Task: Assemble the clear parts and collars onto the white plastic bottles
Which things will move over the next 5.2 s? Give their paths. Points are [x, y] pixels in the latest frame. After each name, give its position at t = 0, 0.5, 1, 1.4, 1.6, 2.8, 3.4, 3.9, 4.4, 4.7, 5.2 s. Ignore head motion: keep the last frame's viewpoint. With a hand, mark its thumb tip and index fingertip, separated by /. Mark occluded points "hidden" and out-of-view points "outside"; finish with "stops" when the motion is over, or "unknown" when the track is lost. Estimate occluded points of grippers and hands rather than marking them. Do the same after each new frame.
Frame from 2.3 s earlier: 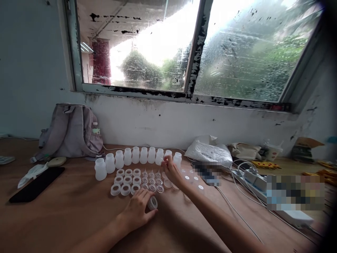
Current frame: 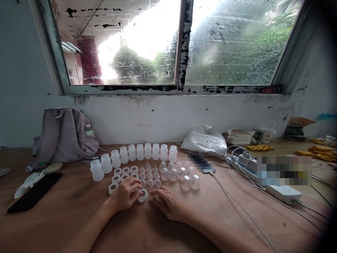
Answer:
white screw collar: [143, 195] [113, 184] [107, 182] stops
white screw collar: [133, 186] [133, 186] [133, 186] [134, 186] [134, 186] [140, 183] [150, 195] [150, 198] [153, 187] [156, 187] [157, 188]
clear silicone nipple: [157, 182] [157, 182] [157, 182] [157, 182] [158, 182] [150, 198] [151, 193] [151, 194] [153, 184] [156, 185] [156, 186]
left hand: [140, 191]/[142, 190] [113, 189]/[115, 187] [111, 181]/[113, 173] [139, 183]/[138, 183] [138, 185]/[136, 186] [142, 189]/[141, 178] [153, 204]/[151, 188] [150, 194]/[150, 194] [154, 182]/[156, 184] [159, 190]/[157, 188] [157, 191]/[156, 189]
right hand: [158, 202]/[151, 196] [160, 196]/[155, 195] [160, 196]/[156, 197] [163, 186]/[160, 188] [162, 185]/[159, 186] [154, 197]/[150, 191] [161, 194]/[154, 189] [162, 196]/[153, 191] [161, 190]/[159, 189] [162, 188]/[161, 186] [161, 188]/[160, 185]

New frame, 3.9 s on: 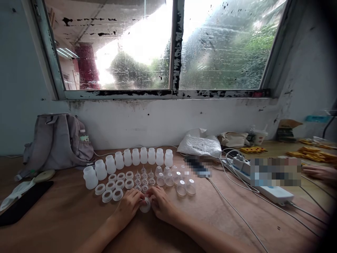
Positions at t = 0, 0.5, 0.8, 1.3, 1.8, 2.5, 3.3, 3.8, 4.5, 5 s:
white screw collar: [145, 205] [148, 193] [151, 193] [152, 194] [151, 194] [144, 192] [146, 194] [143, 192] [145, 190] [152, 182]
clear silicone nipple: [145, 201] [148, 190] [151, 191] [151, 192] [151, 192] [147, 190] [150, 193] [148, 191] [150, 190] [158, 181]
white plastic bottle: [91, 179] [91, 179] [91, 179] [91, 179] [91, 179] [91, 179] [91, 179] [91, 179] [90, 177] [140, 188]
left hand: [145, 201]/[145, 201] [149, 188]/[150, 191] [153, 196]/[152, 195] [151, 197]/[151, 195] [150, 198]/[153, 194] [142, 189]/[144, 186] [144, 190]/[145, 189] [109, 167]/[105, 161] [99, 179]/[87, 172] [141, 194]/[141, 180]
right hand: [156, 202]/[148, 197] [155, 197]/[154, 195] [157, 194]/[156, 192] [156, 194]/[154, 192] [156, 195]/[155, 193] [151, 191]/[149, 193] [154, 192]/[154, 197] [153, 195]/[153, 197] [154, 192]/[154, 194] [163, 181]/[161, 183]

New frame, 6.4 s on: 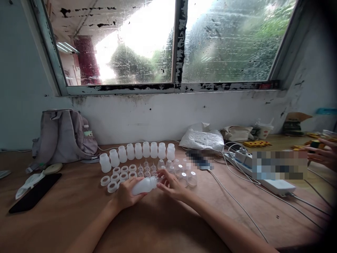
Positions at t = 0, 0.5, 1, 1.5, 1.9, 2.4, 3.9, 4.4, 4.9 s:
white screw collar: [153, 182] [154, 183] [154, 184] [154, 185] [154, 186] [152, 184] [152, 184] [154, 184] [110, 162]
clear silicone nipple: [158, 181] [158, 183] [159, 184] [158, 183] [158, 182] [158, 181] [156, 182] [158, 181] [110, 158]
white plastic bottle: [142, 186] [143, 188] [142, 188] [144, 189] [144, 191] [141, 187] [140, 191] [143, 193] [111, 174]
clear dome cap: hidden hidden hidden hidden hidden [164, 172] [157, 182] [159, 181] [110, 157]
left hand: [145, 193]/[145, 179] [145, 195]/[146, 180] [146, 196]/[147, 181] [145, 195]/[146, 180] [147, 195]/[147, 181] [143, 193]/[144, 178] [145, 192]/[144, 192] [148, 190]/[145, 196] [115, 177]/[114, 170]
right hand: [158, 185]/[157, 178] [155, 189]/[153, 178] [153, 188]/[153, 181] [152, 182]/[153, 183] [154, 180]/[156, 184] [163, 174]/[162, 168] [158, 177]/[159, 180] stops

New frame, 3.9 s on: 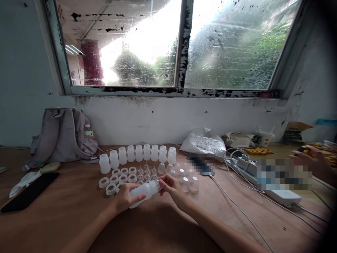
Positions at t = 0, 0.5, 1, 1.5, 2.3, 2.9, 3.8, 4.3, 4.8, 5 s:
white screw collar: [153, 187] [156, 187] [111, 162] [91, 162] stops
clear silicone nipple: [158, 185] [160, 184] [111, 158] [89, 158] stops
white plastic bottle: [141, 194] [144, 196] [111, 174] [93, 172] stops
clear dome cap: [158, 185] [161, 184] [111, 157] [89, 157] stops
white screw collar: hidden hidden [121, 188] [121, 188] [125, 181] [146, 190] [146, 197] [147, 194] [146, 193] [149, 190]
clear silicone nipple: hidden hidden [148, 184] [148, 184] [148, 184] [147, 198] [146, 195] [147, 190] [147, 190] [149, 188]
left hand: [146, 195]/[144, 195] [149, 194]/[145, 200] [115, 179]/[114, 171] [99, 173]/[93, 167] [129, 184]/[128, 184] [147, 195]/[147, 184] [150, 205]/[148, 193] [144, 190]/[147, 191] [143, 184]/[147, 187] [145, 190]/[150, 187]
right hand: [160, 180]/[160, 183] [160, 177]/[162, 182] [159, 179]/[160, 181] [156, 187]/[157, 188] [150, 185]/[150, 183] [153, 186]/[151, 187] [154, 185]/[152, 186] [154, 186]/[150, 184] [149, 193]/[147, 188] [152, 190]/[150, 186]

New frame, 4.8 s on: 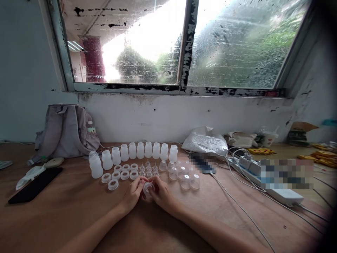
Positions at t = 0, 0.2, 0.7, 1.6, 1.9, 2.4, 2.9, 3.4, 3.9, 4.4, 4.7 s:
white screw collar: [148, 188] [151, 186] [153, 186] [143, 187] [145, 187] [146, 184] [152, 177] [151, 179] [154, 173] [151, 176] [150, 178]
clear silicone nipple: [148, 186] [151, 184] [153, 184] [147, 186] [149, 185] [151, 182] [156, 175] [155, 177] [158, 173] [156, 176] [155, 177]
white plastic bottle: [107, 160] [107, 160] [107, 160] [107, 160] [107, 160] [109, 161] [140, 186] [143, 186] [142, 181] stops
left hand: [145, 180]/[148, 183] [147, 185]/[152, 183] [150, 192]/[155, 185] [139, 183]/[145, 179] [122, 163]/[119, 153] [119, 158]/[117, 157] [137, 188]/[137, 184] [140, 186]/[140, 174] [147, 188]/[144, 174] [141, 185]/[143, 172] [141, 187]/[144, 172]
right hand: [151, 189]/[149, 184] [153, 186]/[152, 182] [157, 188]/[154, 181] [149, 188]/[149, 187] [152, 183]/[154, 189] [154, 181]/[156, 187] [158, 174]/[158, 177] [158, 175]/[157, 177] [160, 174]/[160, 173] [159, 176]/[158, 176] [158, 177]/[157, 176]

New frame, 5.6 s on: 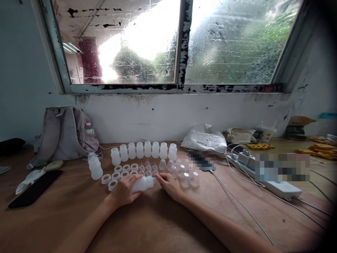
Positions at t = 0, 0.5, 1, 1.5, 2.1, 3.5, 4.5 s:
white plastic bottle: [140, 185] [140, 183] [143, 190] [141, 193] [141, 197] [139, 183] [140, 185]
clear dome cap: [173, 173] [173, 173] [173, 173] [173, 173] [173, 173] [164, 165] [156, 179]
left hand: [141, 190]/[144, 177] [144, 187]/[144, 177] [145, 181]/[150, 182] [145, 186]/[151, 186] [143, 187]/[152, 194] [143, 189]/[144, 173] [143, 193]/[145, 175]
right hand: [156, 174]/[162, 185] [153, 182]/[152, 173] [154, 180]/[154, 177] [154, 182]/[152, 176] [154, 187]/[149, 180] [167, 170]/[167, 167] [157, 178]/[156, 176]

